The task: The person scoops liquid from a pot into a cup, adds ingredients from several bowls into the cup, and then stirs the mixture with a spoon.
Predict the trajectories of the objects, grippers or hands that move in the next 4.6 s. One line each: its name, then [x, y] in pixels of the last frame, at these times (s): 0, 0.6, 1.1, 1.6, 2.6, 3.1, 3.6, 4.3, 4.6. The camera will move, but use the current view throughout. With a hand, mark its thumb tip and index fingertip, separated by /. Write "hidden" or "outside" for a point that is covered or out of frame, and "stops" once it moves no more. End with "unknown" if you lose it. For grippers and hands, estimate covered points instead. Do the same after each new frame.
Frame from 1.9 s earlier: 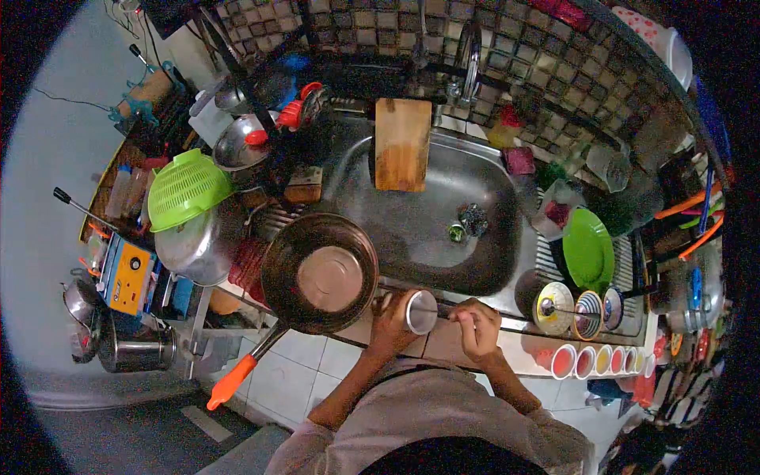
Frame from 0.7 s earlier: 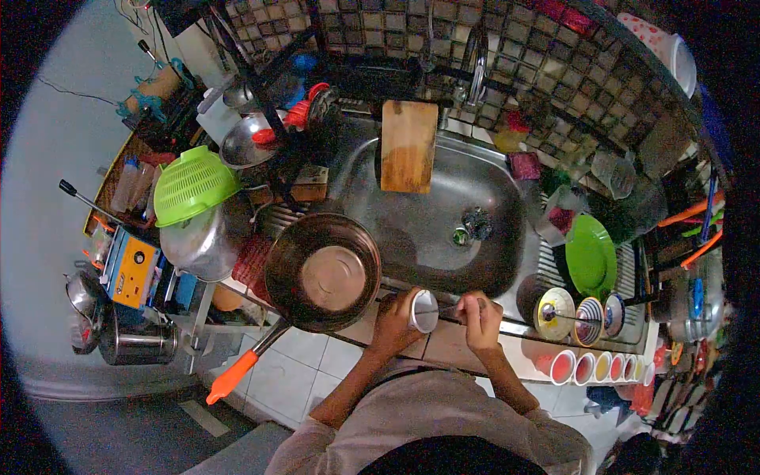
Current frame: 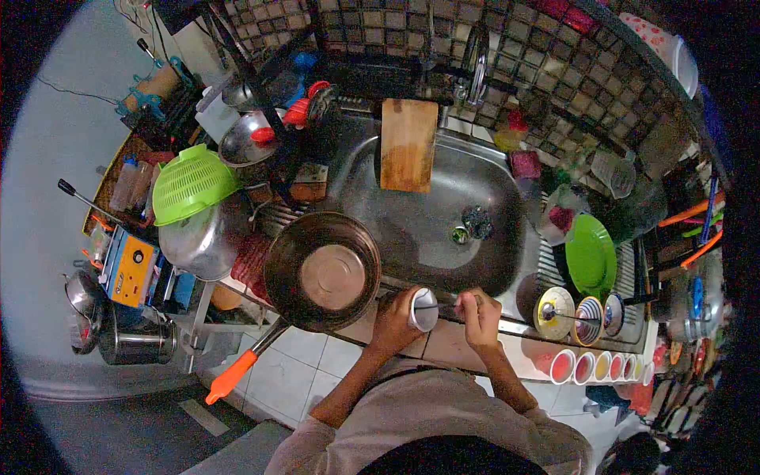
right hand: [467, 294]/[460, 302] [459, 293]/[457, 290] [450, 310]/[450, 308] [472, 285]/[473, 281] [453, 302]/[453, 301] [448, 306]/[448, 304] [449, 304]/[450, 302] [450, 305]/[450, 302] [458, 311]/[457, 310]

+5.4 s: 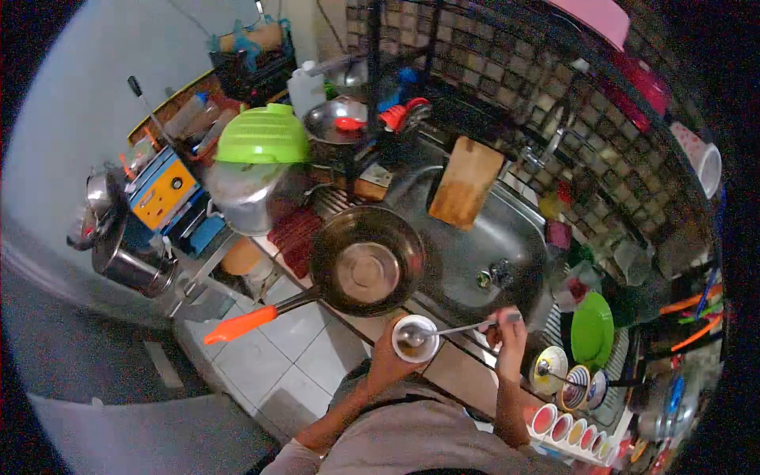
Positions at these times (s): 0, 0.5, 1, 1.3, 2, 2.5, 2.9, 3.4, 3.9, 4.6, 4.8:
white plastic cup: [414, 340] [365, 351] [356, 341] [362, 334] stops
small metal ladle: [460, 329] [397, 286] [393, 282] [403, 300] [396, 283] [401, 303] [404, 282] [406, 289] [410, 281] [404, 291] [404, 302]
left hand: [429, 354]/[407, 315] [383, 364]/[354, 333] [372, 355]/[345, 328] [380, 347]/[351, 316] stops
right hand: [505, 314]/[497, 318] [427, 273]/[422, 274] [431, 262]/[424, 268] [447, 273]/[441, 278] [431, 261]/[425, 265] [444, 277]/[438, 283] [434, 263]/[430, 266] [448, 262]/[440, 267] [455, 262]/[447, 267] [448, 265]/[439, 269] [442, 280]/[436, 285]

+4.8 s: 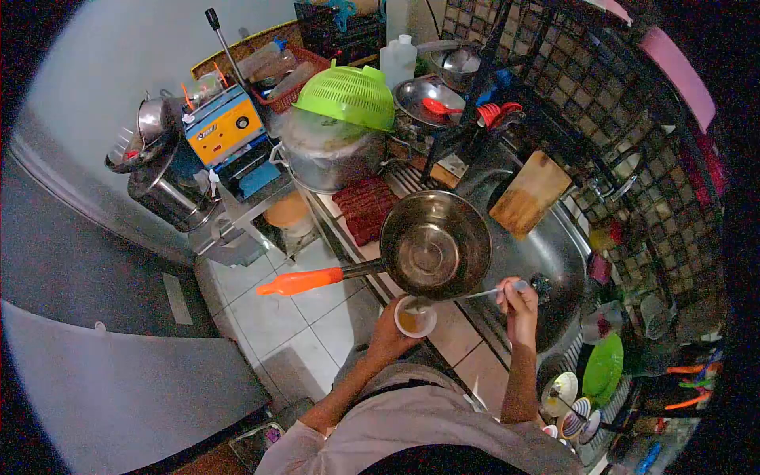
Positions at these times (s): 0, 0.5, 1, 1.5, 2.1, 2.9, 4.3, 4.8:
small metal ladle: [468, 296] [467, 279] [468, 285] [475, 279] [466, 282] [470, 273] [458, 280] [465, 293]
right hand: [509, 284]/[500, 287] [503, 271]/[495, 274] [513, 274]/[506, 277] [519, 273]/[510, 277] [506, 273]/[499, 274] [503, 268]/[494, 269] [494, 271]/[486, 273] [512, 280]/[504, 285]

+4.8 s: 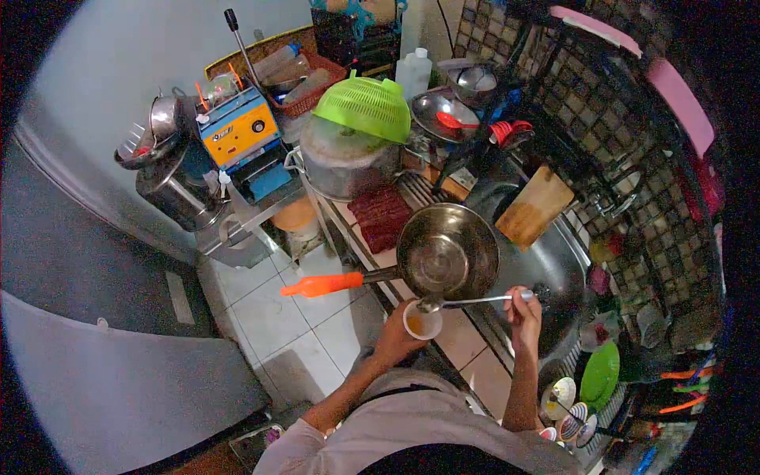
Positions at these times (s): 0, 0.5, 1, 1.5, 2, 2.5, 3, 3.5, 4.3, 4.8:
small metal ladle: [475, 300] [474, 284] [479, 292] [491, 286] [474, 290] [483, 302] [467, 288] [474, 301] [469, 290] [474, 310]
right hand: [519, 290]/[511, 293] [508, 279]/[501, 280] [520, 283]/[512, 284] [527, 285]/[517, 287] [510, 282]/[502, 286] [519, 292]/[509, 299] [500, 278]/[491, 283] [517, 290]/[510, 293] [504, 284]/[496, 288] [514, 301]/[506, 304]

